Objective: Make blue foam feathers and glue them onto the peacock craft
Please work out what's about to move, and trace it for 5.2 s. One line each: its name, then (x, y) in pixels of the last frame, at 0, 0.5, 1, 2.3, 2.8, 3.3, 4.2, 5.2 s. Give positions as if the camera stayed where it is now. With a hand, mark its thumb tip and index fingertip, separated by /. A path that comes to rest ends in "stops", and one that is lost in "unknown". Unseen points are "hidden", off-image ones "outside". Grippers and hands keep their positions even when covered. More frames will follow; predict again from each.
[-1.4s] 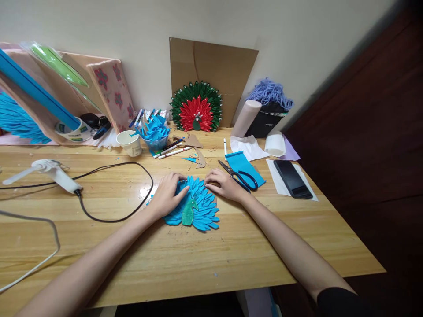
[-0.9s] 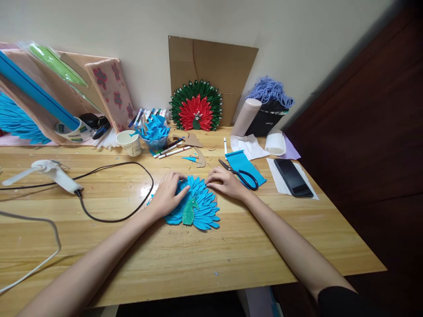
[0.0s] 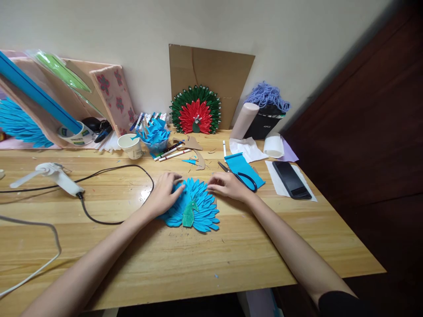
blue feathered peacock craft with green body: (188, 205) (185, 206) (188, 185) (189, 184) (188, 182) (196, 165) (196, 172) (187, 190)
right hand: (208, 188)/(209, 188) (209, 193)/(210, 195) (217, 168)/(216, 174) (214, 171)/(215, 178) (214, 170)/(214, 177) (224, 162)/(221, 168) (222, 164)/(221, 171) (207, 177)/(209, 182)

